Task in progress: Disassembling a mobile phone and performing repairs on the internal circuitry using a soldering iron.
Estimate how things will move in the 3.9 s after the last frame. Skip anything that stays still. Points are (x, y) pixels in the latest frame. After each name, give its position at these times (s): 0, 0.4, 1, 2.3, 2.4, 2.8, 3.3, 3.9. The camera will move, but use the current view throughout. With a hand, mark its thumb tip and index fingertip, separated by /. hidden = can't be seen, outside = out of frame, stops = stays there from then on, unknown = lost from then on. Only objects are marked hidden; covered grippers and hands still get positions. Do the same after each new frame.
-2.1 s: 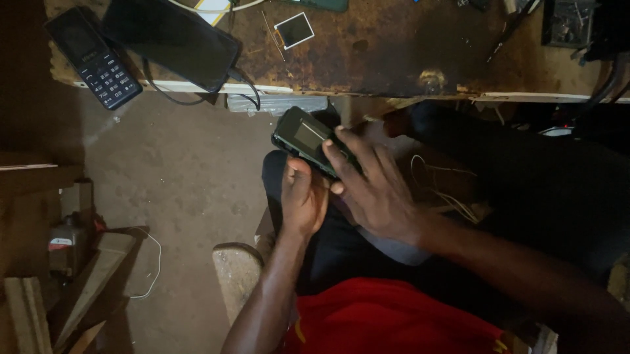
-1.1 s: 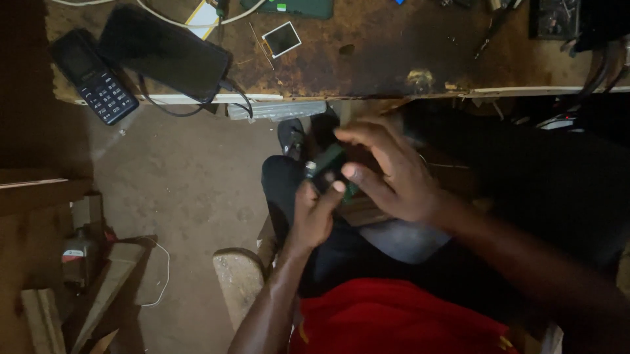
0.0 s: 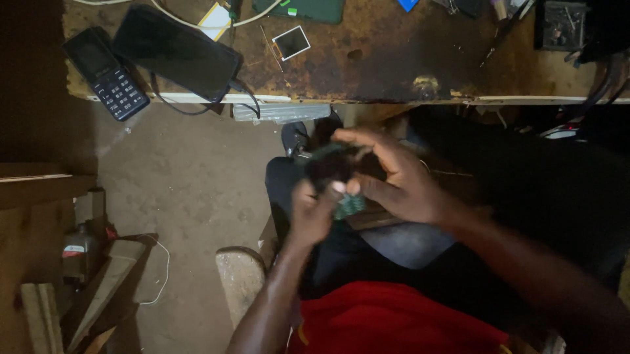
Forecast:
green keypad phone: (337, 181) (292, 177) (296, 175) (303, 161) (302, 160) (297, 159) (290, 162) (311, 166)
left hand: (343, 182)/(348, 182) (302, 174)/(308, 158) (252, 159)/(283, 131) (261, 156)/(258, 149) (264, 154)/(258, 141) (274, 160)/(271, 128) (286, 166)/(293, 137) (298, 168)/(334, 144)
right hand: (344, 186)/(338, 132) (324, 201)/(325, 187) (330, 180)/(320, 177) (335, 176)/(326, 160) (335, 174)/(325, 162) (329, 182)/(321, 168) (340, 191)/(332, 181) outside/(422, 2)

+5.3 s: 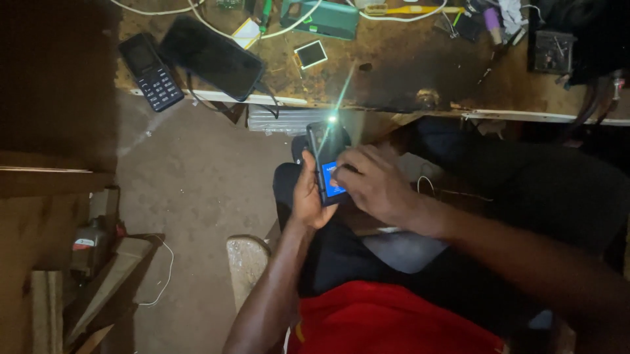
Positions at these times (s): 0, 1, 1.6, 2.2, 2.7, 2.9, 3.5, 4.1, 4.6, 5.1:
green keypad phone: (329, 162) (328, 155) (329, 149) stops
left hand: (304, 150)/(341, 146) (323, 157)/(326, 142) (329, 150)/(331, 141) (329, 153)/(331, 145) (333, 155)/(334, 150) stops
right hand: (337, 182)/(341, 181) (338, 174)/(342, 160) (348, 162)/(346, 150) (346, 160)/(347, 160) (350, 155)/(349, 152) (354, 157)/(352, 156) (353, 159)/(350, 155) (352, 161)/(349, 160) stops

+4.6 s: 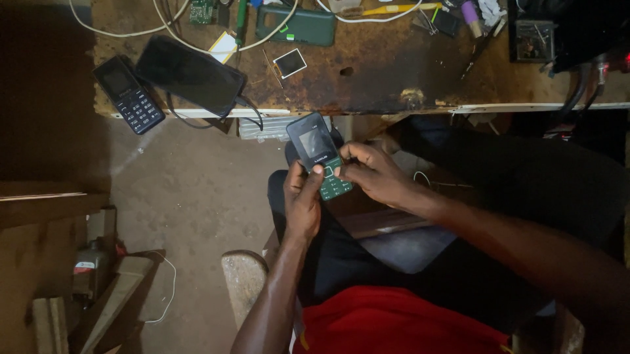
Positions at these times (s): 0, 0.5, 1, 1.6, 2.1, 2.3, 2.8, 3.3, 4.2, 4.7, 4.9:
green keypad phone: (320, 156) (319, 155) (319, 155) (319, 156) (319, 157) (319, 157) (319, 158) (317, 157) (319, 167) stops
left hand: (321, 167)/(319, 157) (320, 164)/(319, 155) (320, 167)/(319, 156) (320, 166)/(319, 155) (321, 165)/(321, 153) (320, 165)/(319, 151) (322, 166)/(320, 152) (321, 168)/(319, 150) (298, 158)/(333, 153) (308, 172)/(330, 167) (298, 168)/(328, 163)
right hand: (337, 166)/(339, 164) (336, 169)/(335, 167) (334, 168)/(334, 166) (333, 171)/(334, 170) (331, 169)/(336, 171) (332, 171)/(333, 169) (334, 170)/(337, 170) (329, 167)/(332, 166) (338, 170)/(327, 172) (330, 191)/(336, 178) (337, 185)/(335, 172)

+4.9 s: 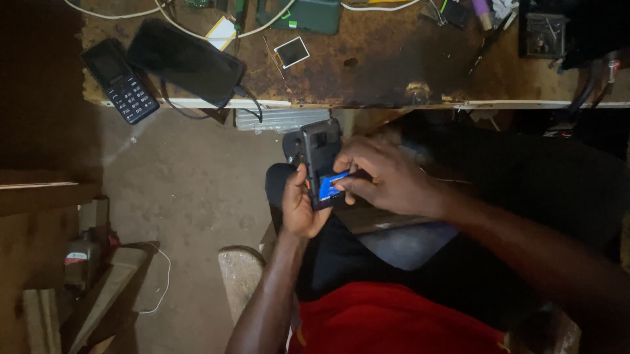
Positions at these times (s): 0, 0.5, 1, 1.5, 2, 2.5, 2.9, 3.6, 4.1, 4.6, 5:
left hand: (300, 160)/(331, 156) (303, 162)/(328, 152) (302, 161)/(330, 154) (311, 160)/(310, 143) (317, 161)/(317, 148) (311, 157)/(316, 153) (308, 156)/(318, 149) stops
right hand: (341, 180)/(340, 167) (335, 191)/(332, 168) (334, 186)/(331, 169) (332, 196)/(331, 167) (336, 166)/(335, 157) stops

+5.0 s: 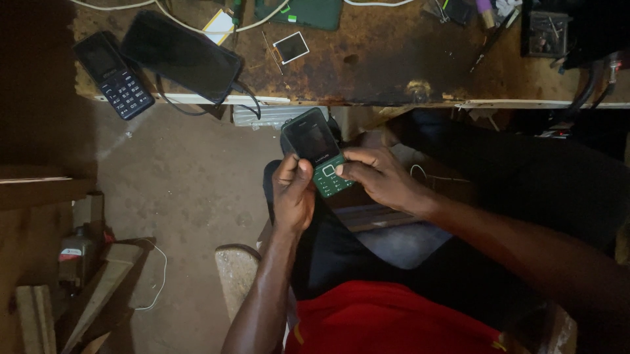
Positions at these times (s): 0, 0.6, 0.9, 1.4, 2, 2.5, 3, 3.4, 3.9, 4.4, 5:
right hand: (339, 164)/(334, 161) (341, 164)/(333, 162) (341, 165)/(336, 163) (338, 168)/(339, 148) (338, 168)/(335, 150) (338, 167)/(330, 156) (337, 168)/(339, 148) (338, 168)/(336, 149) (338, 168)/(330, 155) (341, 167)/(336, 152) (339, 168)/(329, 161)

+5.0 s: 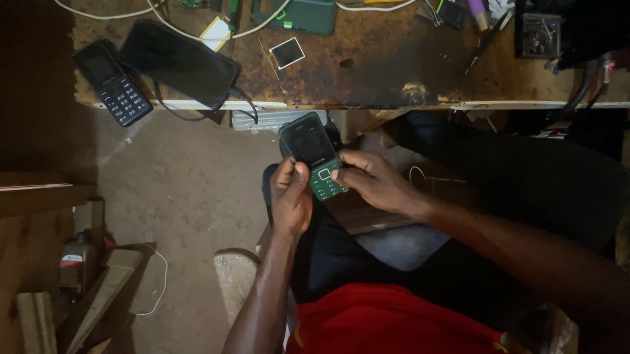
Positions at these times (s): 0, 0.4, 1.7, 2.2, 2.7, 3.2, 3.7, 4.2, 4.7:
left hand: (301, 163)/(312, 151) (302, 165)/(312, 155) (301, 163)/(313, 153) (301, 161)/(315, 154) (302, 162)/(313, 154) (301, 163)/(313, 155) (294, 160)/(306, 150) (299, 162)/(308, 143) (300, 161)/(311, 139)
right hand: (335, 171)/(325, 164) (334, 169)/(326, 165) (334, 169)/(324, 168) (334, 170)/(329, 162) (334, 168)/(328, 163) (333, 168)/(326, 164) (332, 172)/(318, 171) (335, 176)/(321, 175) (335, 172)/(325, 179)

